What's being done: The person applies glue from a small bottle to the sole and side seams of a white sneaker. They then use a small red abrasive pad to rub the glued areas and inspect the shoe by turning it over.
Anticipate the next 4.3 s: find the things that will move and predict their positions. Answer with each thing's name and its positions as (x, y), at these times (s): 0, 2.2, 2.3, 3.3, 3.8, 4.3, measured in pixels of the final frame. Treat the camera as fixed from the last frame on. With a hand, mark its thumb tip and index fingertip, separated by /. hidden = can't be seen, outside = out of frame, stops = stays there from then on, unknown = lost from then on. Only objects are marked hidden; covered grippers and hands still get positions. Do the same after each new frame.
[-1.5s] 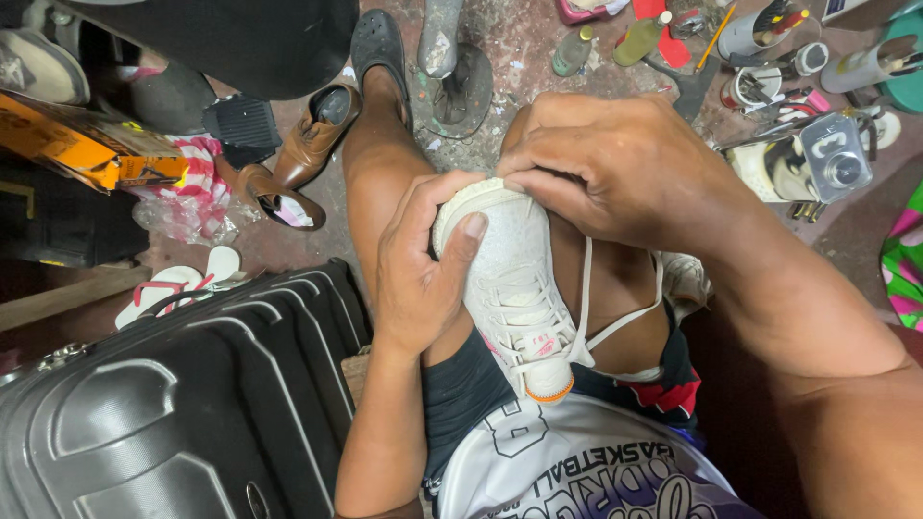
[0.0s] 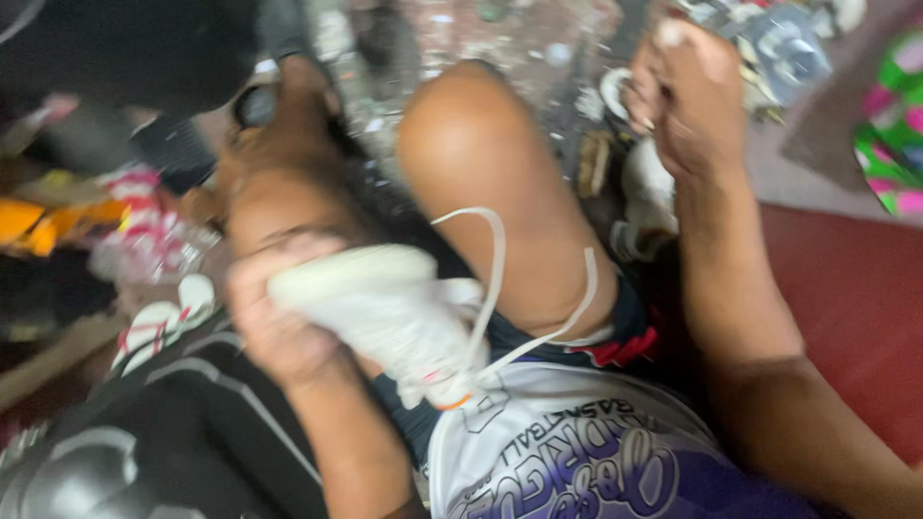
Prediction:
white sneaker: (382, 317) (412, 180) (408, 198) (449, 307) (501, 276) (488, 295)
left hand: (299, 323)/(291, 255) (319, 132)/(339, 102) (312, 175)/(333, 145) (401, 242)/(426, 197) (451, 200)/(463, 169) (438, 230)/(463, 177)
right hand: (671, 38)/(665, 79) (473, 64)/(476, 70) (476, 65)/(479, 71) (613, 96)/(612, 98) (535, 117)/(525, 115) (666, 100)/(637, 89)

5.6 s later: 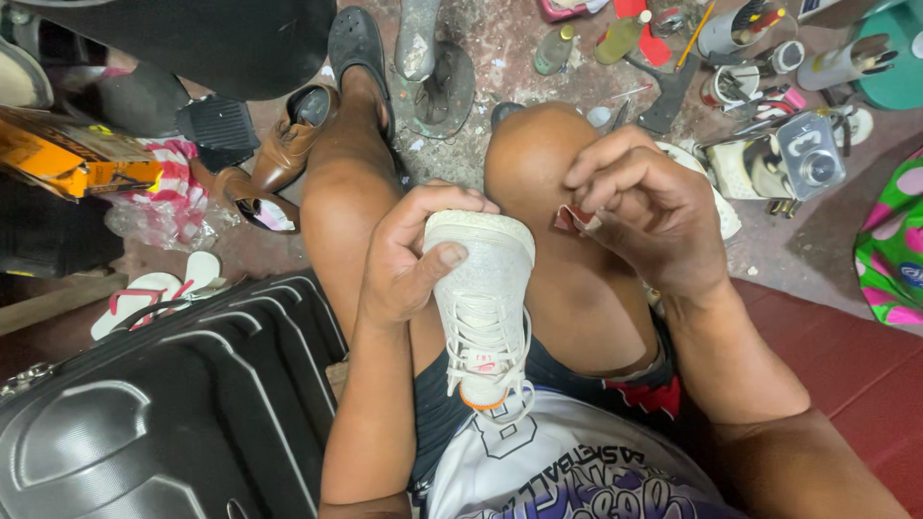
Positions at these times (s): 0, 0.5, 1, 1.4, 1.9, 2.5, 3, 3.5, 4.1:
small red abrasive pad: (573, 221) (547, 210) (539, 213) (515, 226) (516, 225) (510, 219) (519, 229) (515, 222) (513, 224)
left hand: (460, 249)/(472, 205) (466, 248)/(478, 210) (463, 250)/(478, 210) (465, 245)/(478, 207) (476, 240)/(484, 208) (483, 238)/(488, 206) (472, 238)/(483, 203) stops
right hand: (579, 214)/(592, 208) (542, 214)/(537, 207) (534, 221)/(535, 225) (517, 232)/(523, 229) (515, 232)/(533, 224) (517, 229)/(535, 222) (527, 234)/(543, 231) (520, 229)/(538, 221) (522, 232)/(538, 223)

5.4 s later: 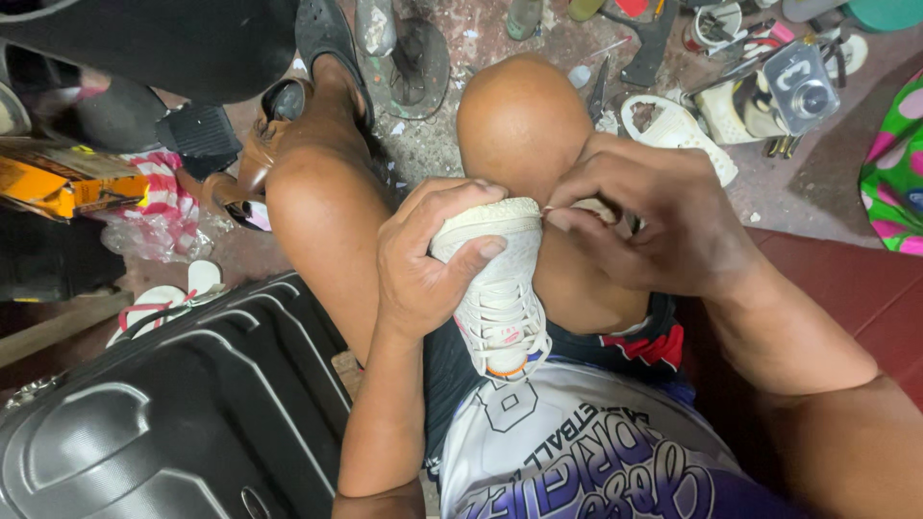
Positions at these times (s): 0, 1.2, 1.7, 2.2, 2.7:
small red abrasive pad: (548, 211) (520, 222) (541, 215) (530, 223) hidden
left hand: (505, 240)/(485, 194) (510, 244)/(489, 195) (512, 251)/(488, 201) (514, 248)/(491, 199) (523, 254)/(495, 204)
right hand: (553, 219)/(560, 207) (522, 230)/(532, 214) (537, 220)/(542, 207) (523, 229)/(529, 213) (514, 241)/(520, 225)

